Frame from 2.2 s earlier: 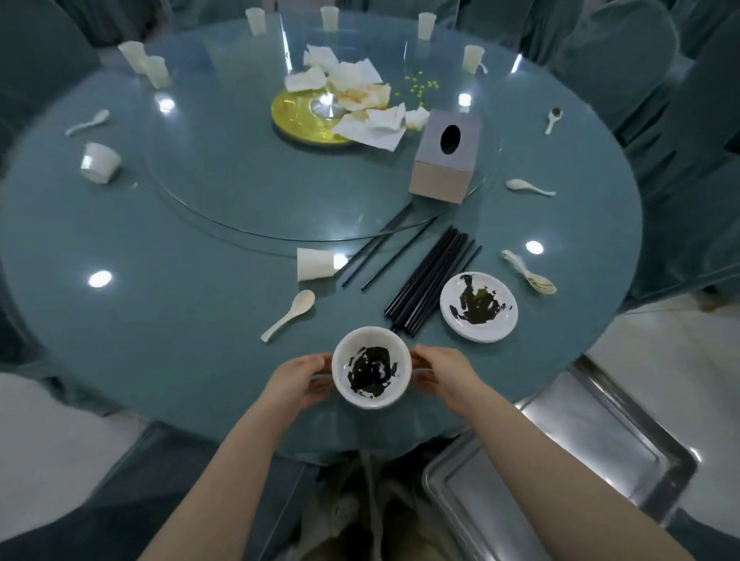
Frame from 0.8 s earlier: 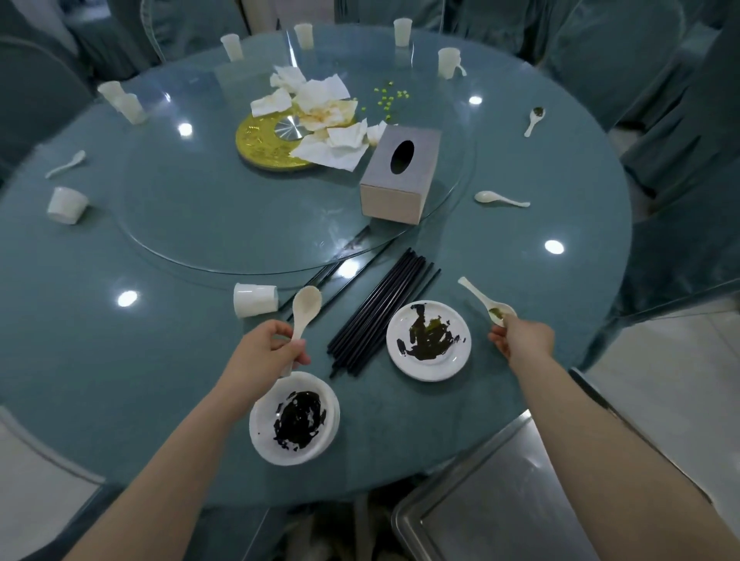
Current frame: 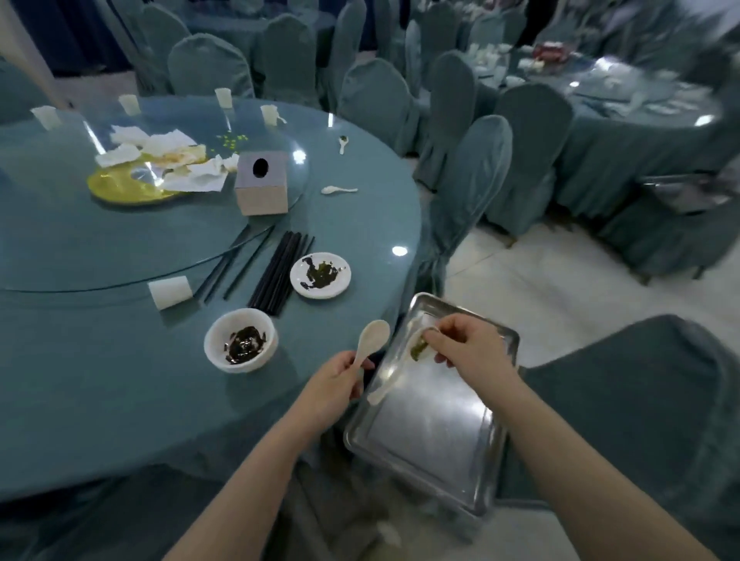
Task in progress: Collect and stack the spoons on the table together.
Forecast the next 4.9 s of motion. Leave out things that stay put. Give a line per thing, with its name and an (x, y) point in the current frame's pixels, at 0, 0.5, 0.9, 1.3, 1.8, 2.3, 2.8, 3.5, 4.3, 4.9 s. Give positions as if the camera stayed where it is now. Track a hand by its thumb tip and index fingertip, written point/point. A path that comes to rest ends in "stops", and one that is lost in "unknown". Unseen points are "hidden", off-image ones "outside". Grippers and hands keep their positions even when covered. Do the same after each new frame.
white spoon: (368, 345) outside hidden hidden hidden hidden hidden hidden hidden hidden
white spoon with green streaks: (405, 359) outside outside outside (735, 204) (620, 160) (526, 126) (460, 153) (514, 129) (557, 88)
white spoon: (338, 190) (338, 190) (338, 190) (338, 190) (338, 190) (338, 190) (338, 190) (341, 192) (427, 168) (507, 114)
left hand: (355, 362)/(372, 368) outside outside outside (684, 231)/(672, 222) (587, 188)/(578, 180) (505, 156)/(493, 150) (449, 196)/(438, 194) (498, 168)/(487, 166) (533, 120)/(532, 109)
right hand: (425, 334)/(428, 340) outside outside outside outside (605, 153)/(605, 154) (503, 140)/(502, 139) (353, 183)/(350, 184) (448, 162)/(432, 154) (517, 96)/(518, 98)

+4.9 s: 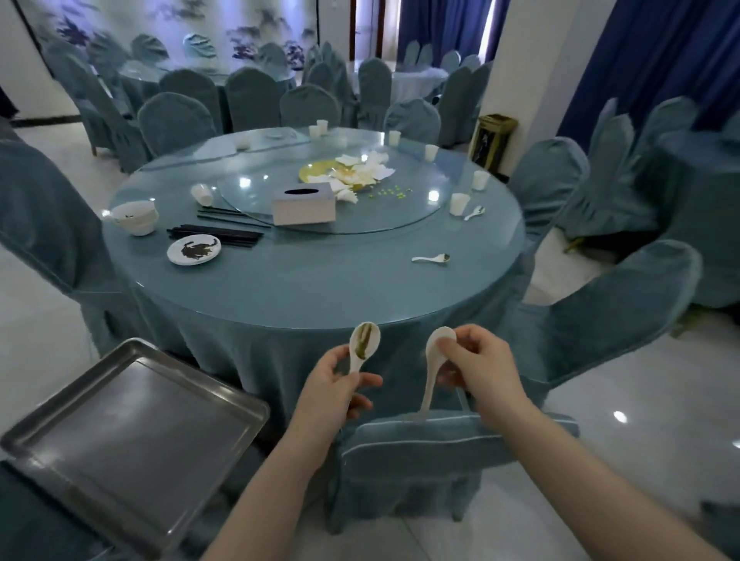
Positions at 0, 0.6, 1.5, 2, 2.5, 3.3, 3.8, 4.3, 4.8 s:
white spoon: (436, 360) (555, 311) (453, 274) (460, 291) (491, 268) hidden hidden hidden hidden
white spoon with dark residue: (434, 259) (434, 259) (434, 259) (444, 265) (487, 277) (490, 235) (455, 222) (453, 231) (520, 234)
white spoon with green specks: (475, 213) (475, 213) (475, 213) (475, 213) (475, 213) (475, 213) (475, 213) (484, 228) (543, 234)
left hand: (359, 370)/(361, 347) (552, 331)/(554, 313) (461, 285)/(452, 276) (472, 301)/(461, 292) (497, 272)/(492, 274) (498, 241)/(496, 233) (461, 224)/(463, 217) (462, 231)/(459, 226) (527, 241)/(529, 230)
right hand: (440, 340)/(438, 343) (554, 308)/(561, 307) (474, 258)/(477, 262) (458, 262)/(459, 259) (491, 262)/(491, 260) (515, 232)/(517, 233) (490, 208)/(494, 212) (489, 223)/(491, 224) (541, 222)/(546, 224)

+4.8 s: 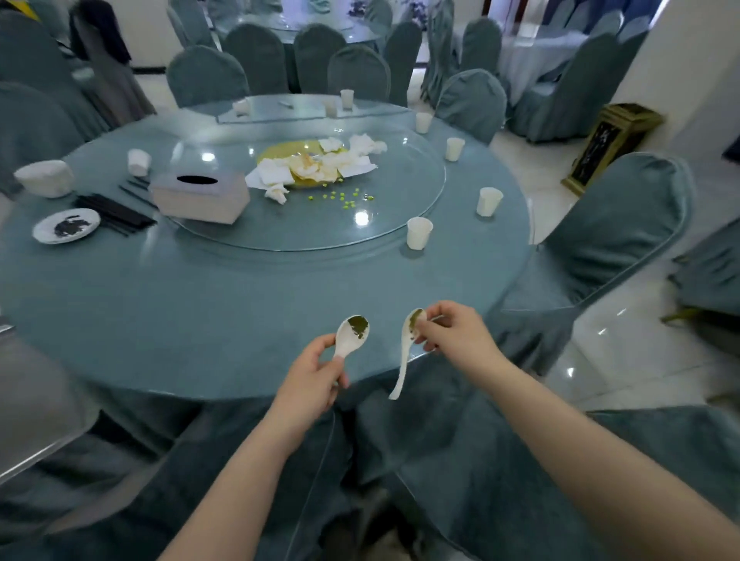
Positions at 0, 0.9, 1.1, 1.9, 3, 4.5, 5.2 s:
white spoon with green specks: (407, 345) outside outside outside (638, 74) (440, 32) (354, 26)
left hand: (340, 355)/(350, 337) outside outside outside (638, 83)/(635, 79) (440, 37)/(439, 36) (355, 31)/(352, 31)
right hand: (417, 320)/(422, 326) outside outside outside (653, 64)/(649, 66) (447, 28)/(446, 29) (361, 19)/(359, 20)

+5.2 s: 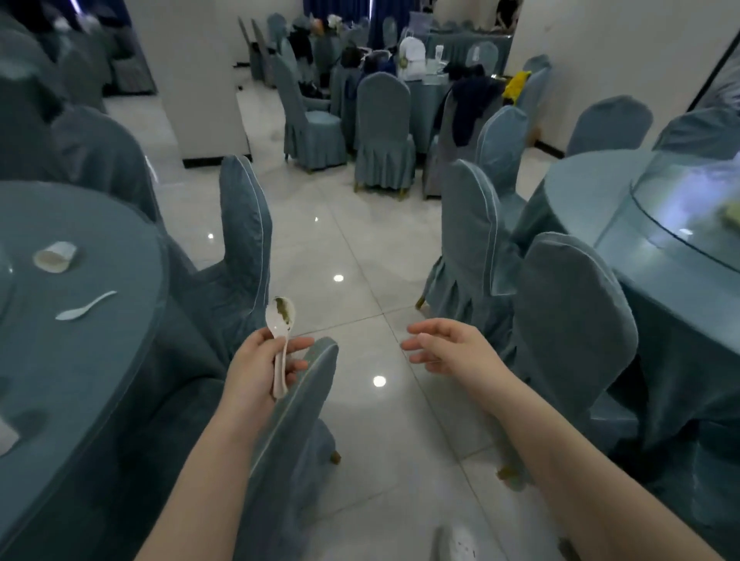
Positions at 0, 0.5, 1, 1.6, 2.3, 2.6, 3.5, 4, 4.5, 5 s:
white spoon with green specks: (281, 325) (237, 274) (160, 270) (104, 287) (193, 272) (233, 234) hidden hidden hidden hidden
white spoon: (82, 308) (82, 308) (82, 308) (83, 303) (135, 278) (215, 226) (205, 124) (144, 122) (74, 137) (23, 166)
left hand: (283, 337)/(291, 329) (243, 283)/(249, 278) (170, 275)/(175, 269) (117, 288)/(113, 283) (200, 270)/(187, 271) (237, 233)/(225, 230) (208, 116)/(200, 114) (142, 118)/(140, 116) (74, 122)/(75, 131) (18, 155)/(18, 160)
right hand: (418, 334)/(408, 328) (320, 234)/(314, 235) (234, 228)/(230, 229) (120, 273)/(121, 279) (160, 254)/(166, 247) (235, 205)/(237, 203) (228, 115)/(225, 115) (155, 106)/(156, 109) (80, 122)/(75, 126) (28, 153)/(32, 158)

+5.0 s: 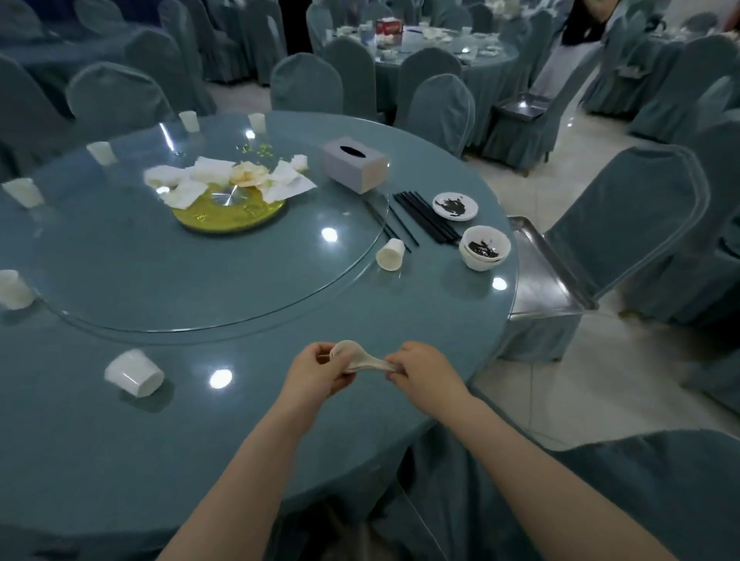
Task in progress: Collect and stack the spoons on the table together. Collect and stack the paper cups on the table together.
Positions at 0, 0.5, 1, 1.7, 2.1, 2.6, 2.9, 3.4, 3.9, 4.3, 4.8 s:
white spoon: (361, 359) (423, 302) (427, 260) (427, 260) (427, 260) (427, 260) (427, 260) hidden hidden hidden hidden
white paper cup: (391, 254) (391, 254) (391, 254) (391, 253) (358, 295) (319, 321) (244, 323) outside hidden hidden hidden
white paper cup: (134, 374) (134, 374) (134, 374) (134, 374) (134, 374) (148, 373) (155, 380) outside hidden hidden hidden
left hand: (349, 350)/(346, 351) (337, 338)/(316, 310) (330, 360)/(306, 312) (320, 348)/(304, 317) (198, 346)/(173, 332) (163, 369)/(147, 387) (168, 398)/(145, 375) outside unknown
right hand: (387, 369)/(391, 375) (433, 326)/(432, 335) (433, 275)/(432, 280) (400, 259)/(393, 245) (366, 281)/(357, 276) (312, 336)/(311, 294) (241, 335)/(231, 295) outside unknown

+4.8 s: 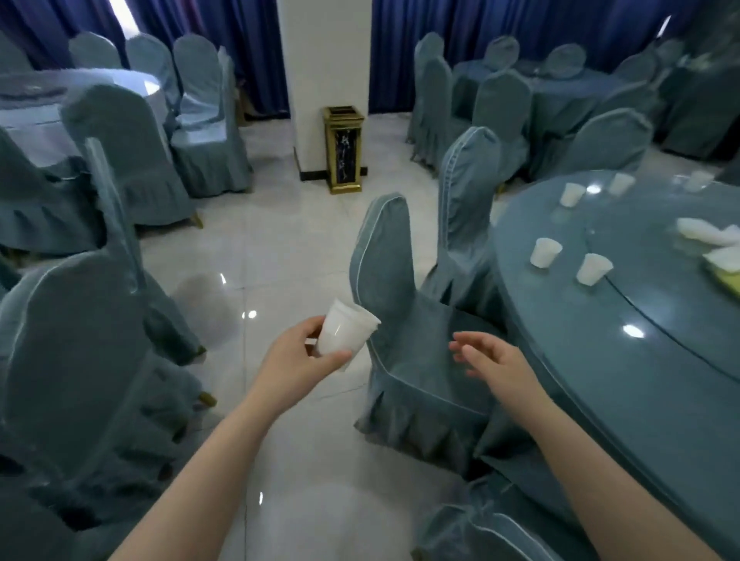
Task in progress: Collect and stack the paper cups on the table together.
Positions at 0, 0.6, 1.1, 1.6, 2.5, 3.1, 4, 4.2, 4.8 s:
white paper cup: (354, 317) (432, 190) (480, 164) (508, 178) (486, 173) (371, 164) (297, 151) (320, 125) (425, 96)
white paper cup: (343, 335) (420, 200) (468, 172) (501, 185) (481, 180) (361, 166) (285, 152) (310, 127) (416, 98)
white paper cup: (593, 268) (593, 268) (593, 268) (600, 271) (549, 241) (417, 147) (311, 142) (333, 120) (438, 88)
white paper cup: (545, 252) (545, 252) (545, 252) (545, 252) (545, 252) (401, 160) (306, 152) (327, 129) (434, 100)
left hand: (349, 350)/(340, 318) (422, 202)/(419, 187) (466, 172)/(469, 166) (502, 186)/(503, 179) (483, 180)/(481, 173) (360, 177)/(362, 154) (284, 157)/(287, 143) (311, 135)/(313, 120) (414, 100)/(419, 94)
right hand: (462, 349)/(454, 338) (518, 269)/(518, 262) (547, 262)/(555, 257) (590, 272)/(610, 253) (538, 242)/(551, 224) (403, 149)/(416, 125) (306, 126)/(305, 126) (350, 118)/(346, 121) (464, 130)/(462, 125)

